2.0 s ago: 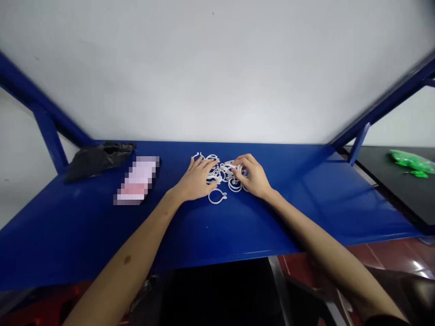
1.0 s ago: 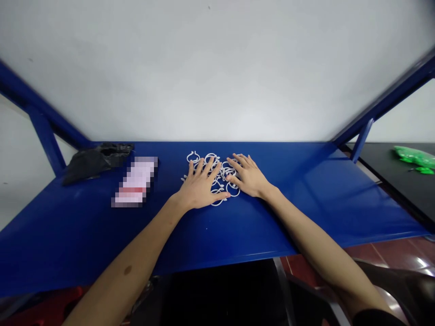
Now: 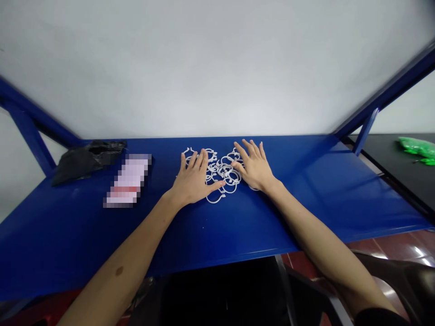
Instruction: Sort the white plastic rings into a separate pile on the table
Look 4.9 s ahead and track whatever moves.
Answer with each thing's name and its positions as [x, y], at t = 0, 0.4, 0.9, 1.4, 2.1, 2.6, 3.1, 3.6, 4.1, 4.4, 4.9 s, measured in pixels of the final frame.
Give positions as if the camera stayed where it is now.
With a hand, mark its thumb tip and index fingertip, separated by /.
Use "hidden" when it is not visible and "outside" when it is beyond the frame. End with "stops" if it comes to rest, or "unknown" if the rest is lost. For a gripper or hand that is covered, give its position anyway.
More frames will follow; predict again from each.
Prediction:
left hand: [223, 181]/[209, 150] [220, 176]/[205, 152] [220, 173]/[206, 151] [219, 169]/[206, 149] [218, 172]/[207, 158] [217, 172]/[205, 156] [212, 164]/[206, 158] [208, 165]/[207, 162] [211, 169]/[213, 165] [213, 170]/[216, 167] [210, 183]/[217, 184]
right hand: [230, 163]/[235, 143] [230, 161]/[235, 146] [230, 162]/[235, 146] [230, 162]/[234, 147] [229, 163]/[233, 148] [225, 171]/[228, 154] [227, 162]/[228, 148] [246, 151]/[244, 144] [253, 161]/[252, 153] stops

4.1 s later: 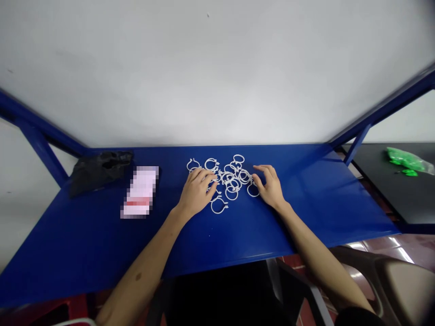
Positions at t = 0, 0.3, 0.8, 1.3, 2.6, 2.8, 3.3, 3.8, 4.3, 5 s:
left hand: [215, 182]/[218, 179] [217, 183]/[220, 180] [215, 195]/[221, 196] [217, 188]/[218, 187] [229, 197]/[234, 197] [230, 197]/[233, 198] [231, 198]/[233, 199] [234, 199]/[237, 201] [232, 193]/[232, 191] [231, 193]/[231, 193]
right hand: [253, 175]/[253, 167] [256, 173]/[255, 166] [254, 174]/[254, 168] [255, 175]/[252, 172] [239, 201]/[233, 199] [238, 200]/[232, 200] [239, 201]/[233, 199] [243, 191]/[243, 187] [242, 193]/[240, 189] [241, 200]/[235, 196]

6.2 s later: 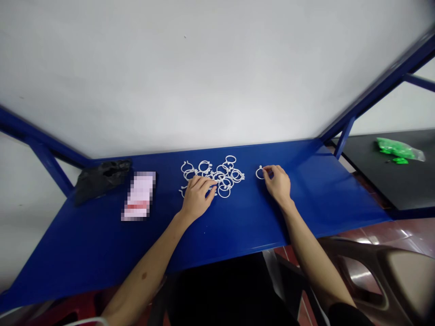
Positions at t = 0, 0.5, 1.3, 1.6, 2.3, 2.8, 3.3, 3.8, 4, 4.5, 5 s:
white plastic ring: [230, 160] [230, 160] [222, 191] [221, 194] [258, 168] [261, 171] [264, 174] stops
white plastic ring: hidden hidden hidden hidden [236, 175] [236, 175] [236, 176] [234, 177] [233, 178] [233, 177] [225, 186]
left hand: [215, 187]/[218, 184] [214, 185]/[217, 185] [218, 185]/[219, 185] [218, 189]/[219, 193] [216, 187]/[217, 183] [213, 186]/[215, 184] [215, 186]/[217, 186] [215, 187]/[218, 186] [215, 188]/[219, 187] [216, 188]/[220, 187] [226, 192]/[222, 187]
right hand: [264, 167]/[262, 170] [246, 168]/[241, 164] [227, 190]/[224, 185] [226, 196]/[221, 193] [262, 163]/[258, 163] [250, 173]/[248, 170] [235, 183]/[231, 180] [236, 183]/[233, 180] [237, 182]/[232, 179] [240, 182]/[234, 177] [231, 192]/[227, 187]

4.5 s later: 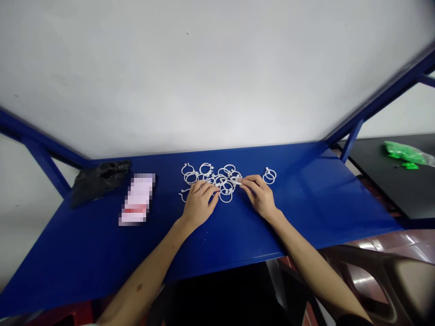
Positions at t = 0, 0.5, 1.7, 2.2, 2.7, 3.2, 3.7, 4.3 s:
white plastic ring: [236, 181] [227, 191] [230, 183] [224, 192] [225, 196] [225, 198] [263, 177] [263, 175]
left hand: [218, 192]/[222, 191] [228, 196]/[224, 192] [230, 202]/[229, 199] [219, 188]/[221, 182] [223, 190]/[224, 191] [222, 196]/[230, 195] [227, 200]/[230, 194] [227, 199]/[227, 200]
right hand: [242, 186]/[237, 181] [234, 198]/[229, 192] [239, 191]/[234, 186] [233, 199]/[225, 194] [230, 194]/[229, 195] [231, 200]/[224, 201] [265, 171]/[263, 172] [239, 187]/[238, 180]

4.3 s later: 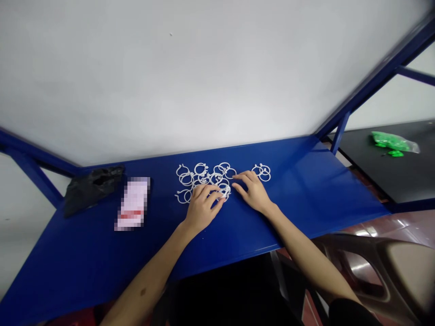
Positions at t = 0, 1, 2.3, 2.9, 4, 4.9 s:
white plastic ring: [225, 189] [223, 187] [221, 194] [224, 199] hidden [256, 179]
left hand: [223, 197]/[223, 198] [212, 187]/[212, 187] [215, 188]/[216, 184] [221, 196]/[221, 195] [214, 192]/[218, 190] [217, 189]/[218, 190]
right hand: [235, 184]/[233, 177] [227, 193]/[227, 193] [226, 194]/[225, 186] [228, 200]/[220, 199] [237, 182]/[235, 179] [226, 192]/[224, 190]

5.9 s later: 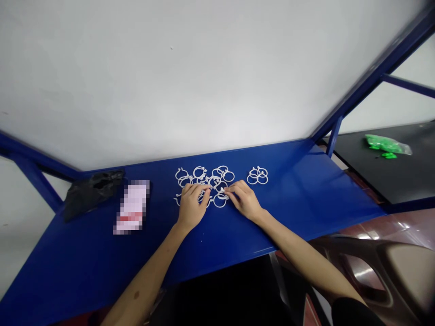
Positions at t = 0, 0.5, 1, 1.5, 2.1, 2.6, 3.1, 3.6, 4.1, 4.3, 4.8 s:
white plastic ring: [222, 192] [222, 192] [221, 193] [224, 192] [250, 179] [249, 180] [249, 180] [249, 180] [249, 180] [249, 180] hidden
white plastic ring: [220, 201] [220, 201] [220, 201] [220, 201] [222, 202] [217, 194] [219, 195] [218, 200] [251, 175] [251, 175] hidden
left hand: [209, 190]/[211, 188] [206, 189]/[210, 187] [206, 189]/[210, 187] [209, 191]/[211, 189] [223, 206]/[225, 208] [219, 198]/[219, 199] [218, 195]/[217, 191] [217, 196]/[218, 198] [212, 193]/[215, 190] [210, 192]/[214, 189] [211, 192]/[214, 192]
right hand: [227, 194]/[223, 192] [226, 195]/[223, 193] [225, 195]/[222, 194] [227, 190]/[225, 191] [257, 171]/[255, 167] [223, 192]/[223, 193] [224, 193]/[223, 193] [224, 201]/[217, 199] [254, 173]/[249, 170] [256, 173]/[254, 166] [234, 183]/[230, 180]

